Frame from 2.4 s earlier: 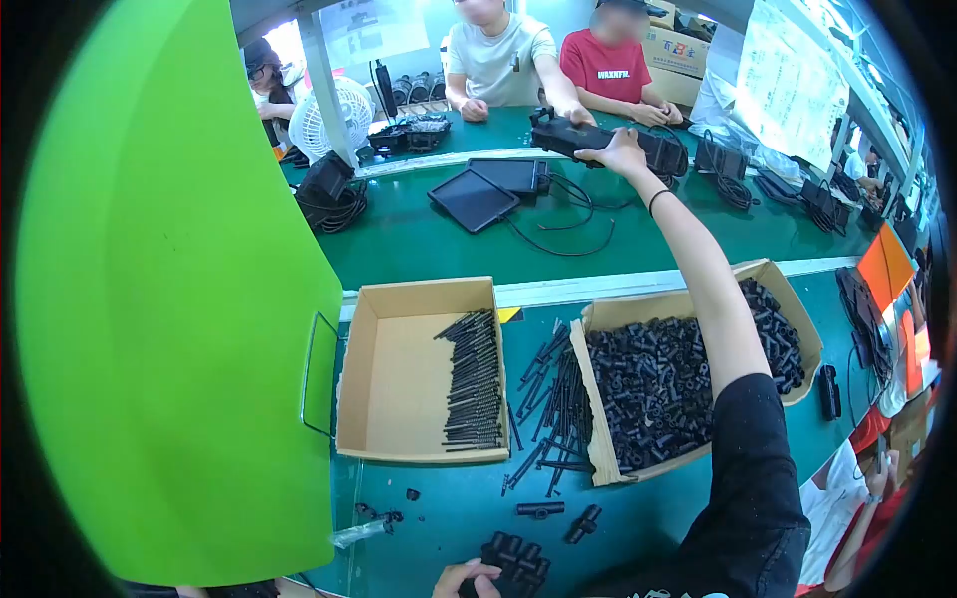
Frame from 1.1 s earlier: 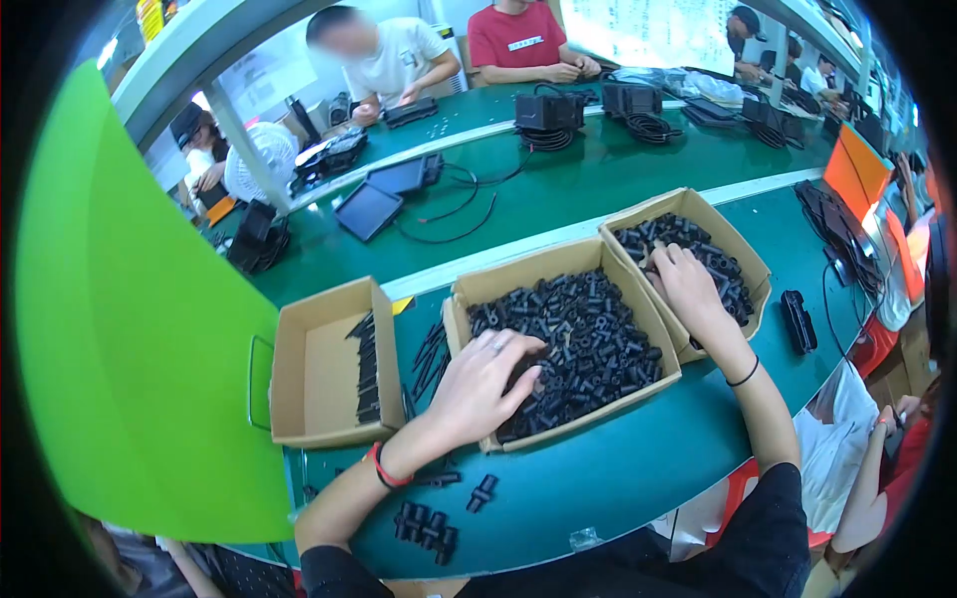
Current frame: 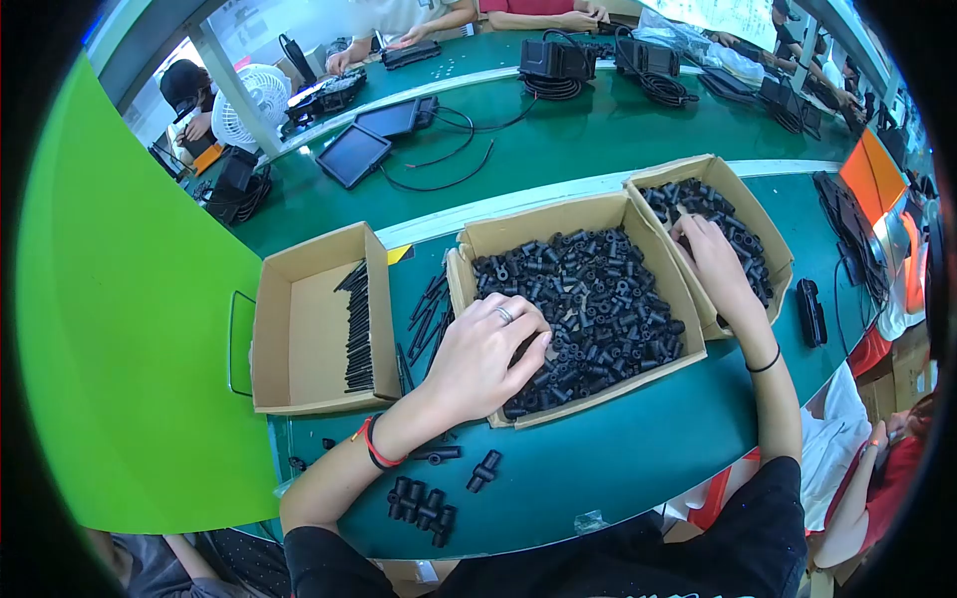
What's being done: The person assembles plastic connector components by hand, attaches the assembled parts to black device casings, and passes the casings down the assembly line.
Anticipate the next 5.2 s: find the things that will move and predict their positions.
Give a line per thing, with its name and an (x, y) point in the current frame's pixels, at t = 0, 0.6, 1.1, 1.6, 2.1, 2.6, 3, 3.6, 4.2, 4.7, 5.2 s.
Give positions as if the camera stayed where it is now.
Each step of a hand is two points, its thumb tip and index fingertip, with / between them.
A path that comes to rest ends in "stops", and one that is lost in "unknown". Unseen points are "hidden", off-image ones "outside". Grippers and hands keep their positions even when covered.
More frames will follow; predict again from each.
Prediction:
black plastic T-connector: hidden (530, 337) (552, 349) (551, 318) (547, 313) (564, 321) (564, 323) (558, 325) (565, 304) (570, 298) (569, 312)
left hand: (541, 340)/(539, 335) (548, 352)/(545, 323) (556, 362)/(538, 346) (551, 341)/(533, 331) (533, 328)/(528, 319) (547, 335)/(535, 331) (542, 334)/(535, 339) (543, 331)/(535, 349) (538, 361)/(546, 339) (543, 350)/(559, 330) (549, 329)/(533, 330)
right hand: (678, 248)/(681, 236) (687, 222)/(687, 207) (561, 337)/(563, 331) (577, 347)/(576, 323) (583, 337)/(576, 320) (589, 304)/(574, 286) (584, 316)/(588, 303) (580, 332)/(578, 308) (590, 314)/(586, 293) (591, 312)/(591, 289) (591, 324)/(589, 300)

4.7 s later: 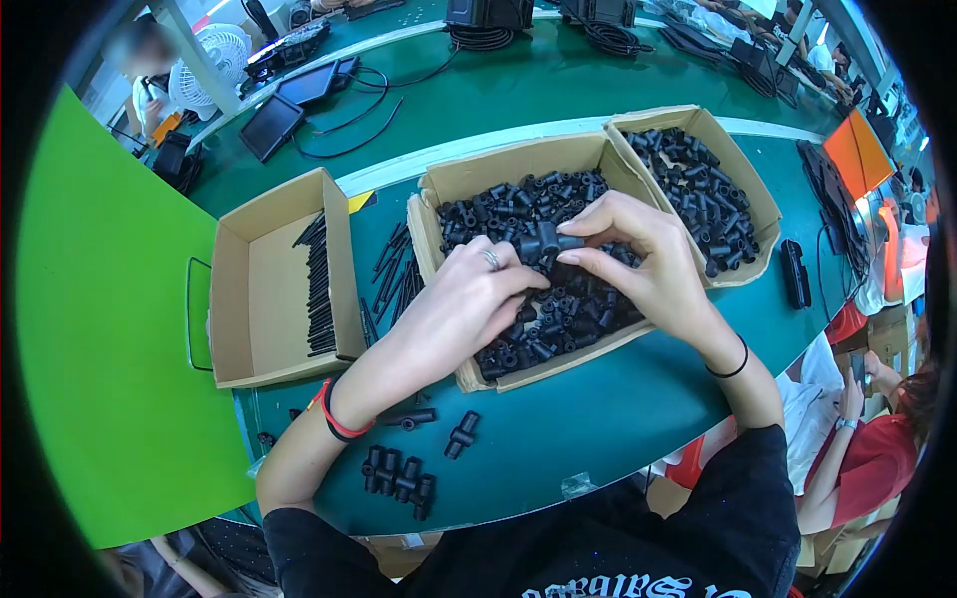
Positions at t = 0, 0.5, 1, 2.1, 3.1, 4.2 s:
black plastic T-connector: (547, 244) (547, 259) (547, 272) (550, 263) (392, 383) (348, 444)
left hand: (517, 302)/(535, 280) (525, 278)/(506, 280) (532, 284)/(502, 289) (523, 273)/(536, 239) (418, 418)/(371, 349) (356, 472)/(342, 427)
right hand: (571, 259)/(571, 233) (572, 272)/(569, 245) (571, 287)/(567, 266) (571, 281)/(580, 258) (556, 352)/(558, 313) (550, 329)/(558, 303)

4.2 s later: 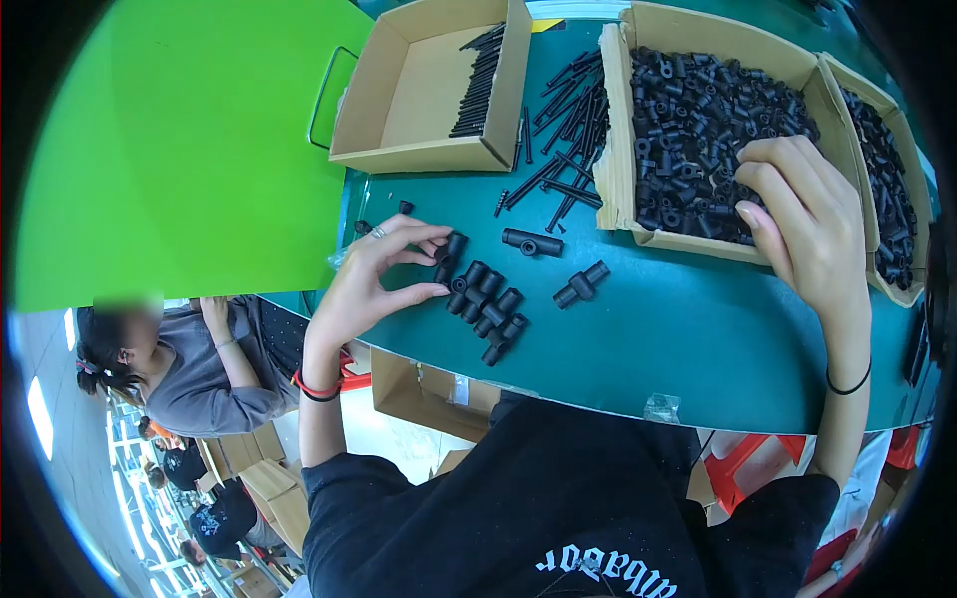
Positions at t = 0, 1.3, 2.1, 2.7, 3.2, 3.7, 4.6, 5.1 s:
black plastic T-connector: (450, 257) (442, 250) (431, 259) (434, 253) (434, 253) (434, 253) (615, 344) (611, 349)
left hand: (445, 289)/(452, 233) (434, 273)/(418, 258) (434, 274)/(416, 262) outside (262, 581)/(248, 577) (404, 283)/(425, 228) (611, 392)/(637, 302) (613, 399)/(636, 303)
right hand: (734, 206)/(753, 178) (458, 248)/(457, 233) (456, 254)/(432, 226) unknown

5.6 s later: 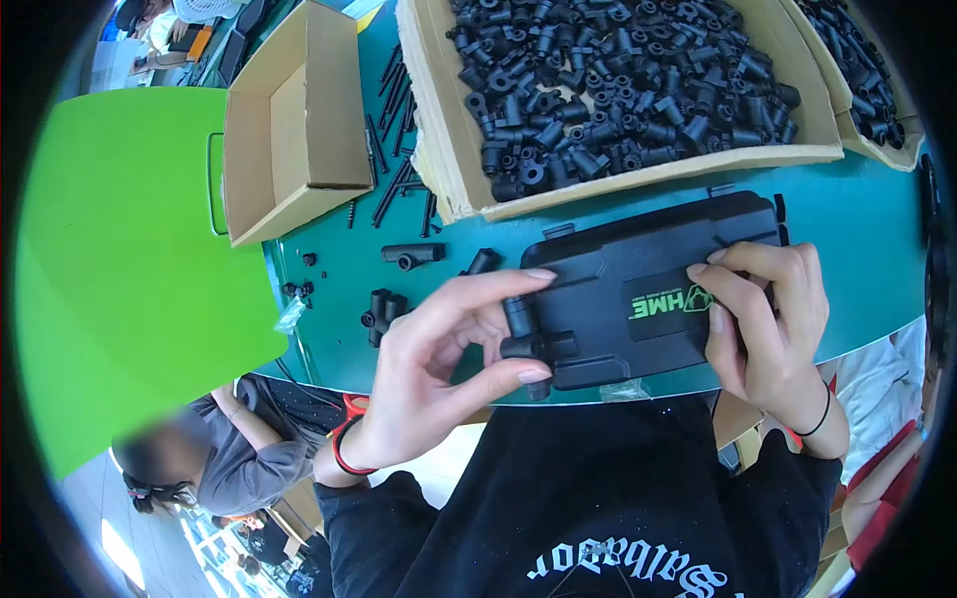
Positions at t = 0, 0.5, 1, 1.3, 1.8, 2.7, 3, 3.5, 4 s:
black HME device casing: (653, 292) (651, 299) (663, 309) (662, 292) (641, 320) hidden hidden hidden hidden
black plastic T-connector: (525, 344) (529, 336) (546, 317) (556, 312) (552, 317) hidden hidden hidden hidden
left hand: (536, 376)/(523, 257) (547, 371)/(514, 228) (514, 369)/(473, 240) (410, 362)/(386, 302) (516, 360)/(510, 277) (346, 336)/(323, 327) (345, 339)/(332, 336) (347, 336)/(339, 331) (348, 333)/(344, 328)
right hand: (719, 304)/(704, 268) (728, 312)/(728, 281) (745, 374)/(770, 232) (747, 358)/(750, 192) (741, 362)/(742, 196) unknown

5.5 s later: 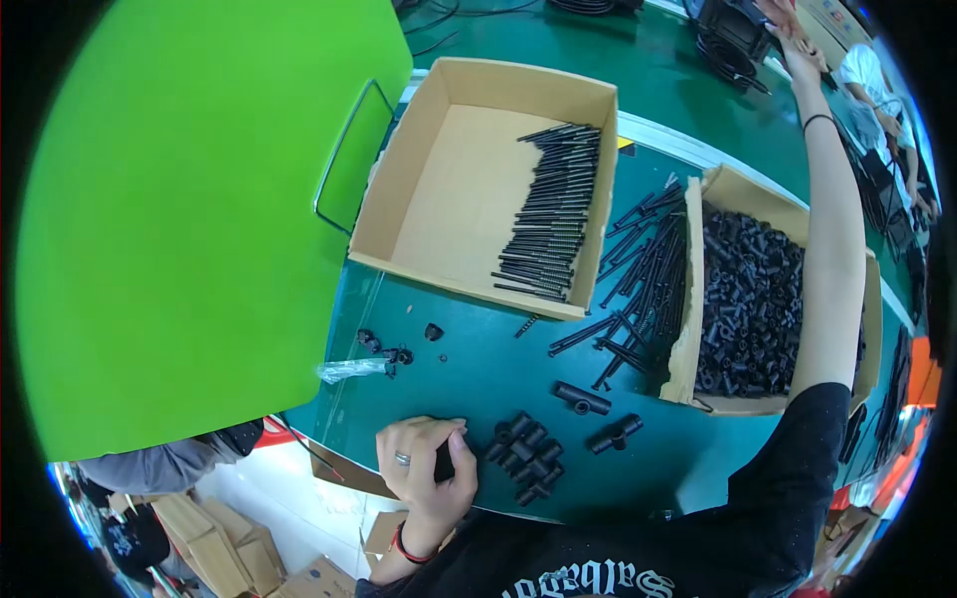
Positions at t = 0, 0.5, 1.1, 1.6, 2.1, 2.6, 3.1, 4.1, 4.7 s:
black HME device casing: (781, 18) (762, 4) hidden hidden hidden hidden hidden hidden hidden
long black screw: hidden hidden hidden hidden hidden hidden hidden (741, 380) (763, 357)
left hand: (451, 431)/(454, 428) (451, 433)/(454, 429) (459, 432)/(461, 422) (576, 360)/(588, 341) (579, 315)/(582, 289) (568, 318)/(586, 286) (577, 349)/(586, 337) (636, 348)/(646, 336) (656, 340)/(658, 329)
right hand: (761, 30)/(785, 36) (756, 10)/(785, 24) (624, 322)/(600, 302) (618, 324)/(615, 312) (628, 329)/(635, 316) (620, 341)/(623, 332) (619, 326)/(623, 316) (747, 387)/(761, 370) (773, 358)/(782, 342)

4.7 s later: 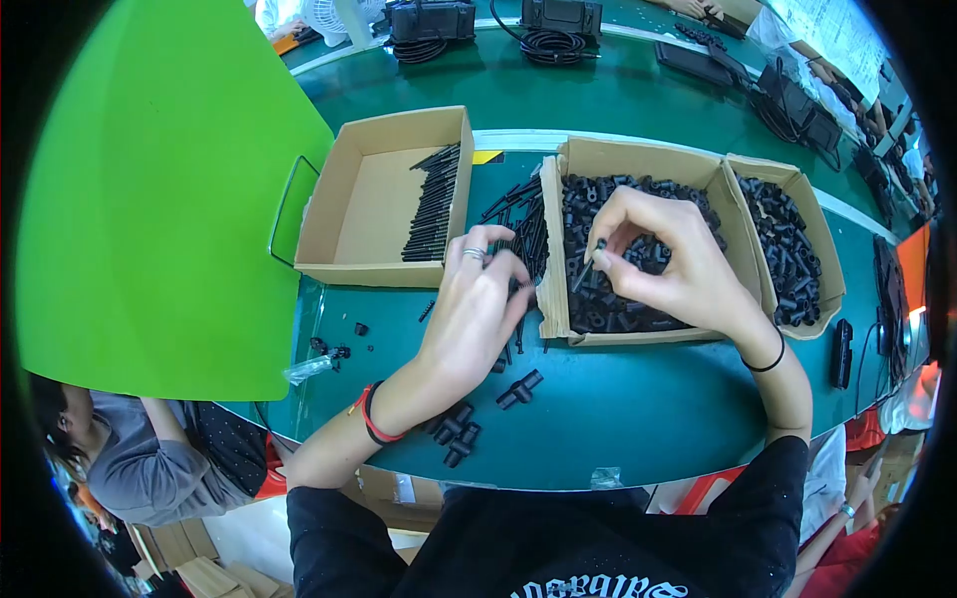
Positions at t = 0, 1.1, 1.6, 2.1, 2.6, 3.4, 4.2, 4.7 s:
long black screw: (589, 265) (572, 276) (435, 211) hidden hidden hidden hidden hidden
left hand: (524, 293)/(519, 282) (565, 292)/(568, 276) (443, 203)/(439, 192) outside/(310, 591) unknown
right hand: (601, 263)/(607, 246) (581, 279)/(585, 235) (621, 246)/(599, 230) (808, 485)/(863, 430) (838, 452)/(864, 409) unknown

